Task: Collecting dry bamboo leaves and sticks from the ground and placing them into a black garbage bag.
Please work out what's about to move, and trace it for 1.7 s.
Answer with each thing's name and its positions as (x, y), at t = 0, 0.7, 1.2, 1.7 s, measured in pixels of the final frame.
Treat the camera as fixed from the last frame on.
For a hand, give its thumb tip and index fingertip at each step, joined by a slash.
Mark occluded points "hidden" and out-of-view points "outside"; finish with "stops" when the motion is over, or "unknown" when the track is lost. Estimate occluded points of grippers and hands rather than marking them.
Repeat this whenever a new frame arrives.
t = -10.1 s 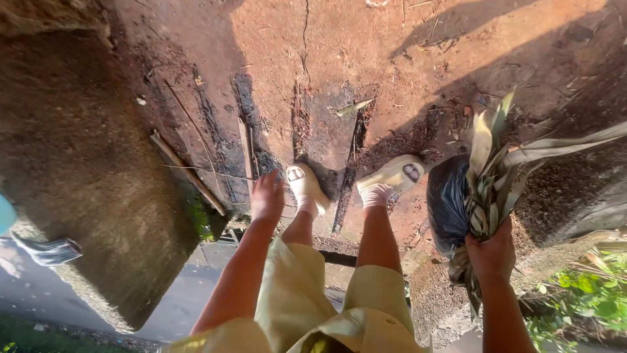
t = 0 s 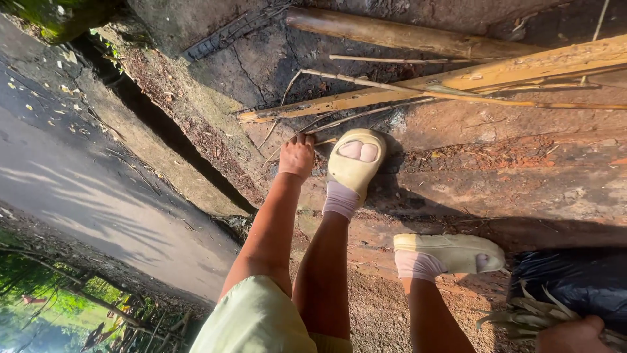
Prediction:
black garbage bag: (573, 282) (575, 257) (574, 240) (573, 211)
bunch of dry bamboo leaves: (529, 318) (534, 297) (534, 290) (535, 269)
bundle of dry bamboo sticks: (441, 76) (441, 76) (424, 45) (404, 30)
left hand: (309, 146)/(307, 140) (375, 136)/(382, 108) (397, 48)/(396, 2) (363, 92)/(365, 63)
right hand: (566, 328)/(593, 330) (607, 298)/(619, 313) (599, 284)/(623, 299) (571, 254)/(626, 283)

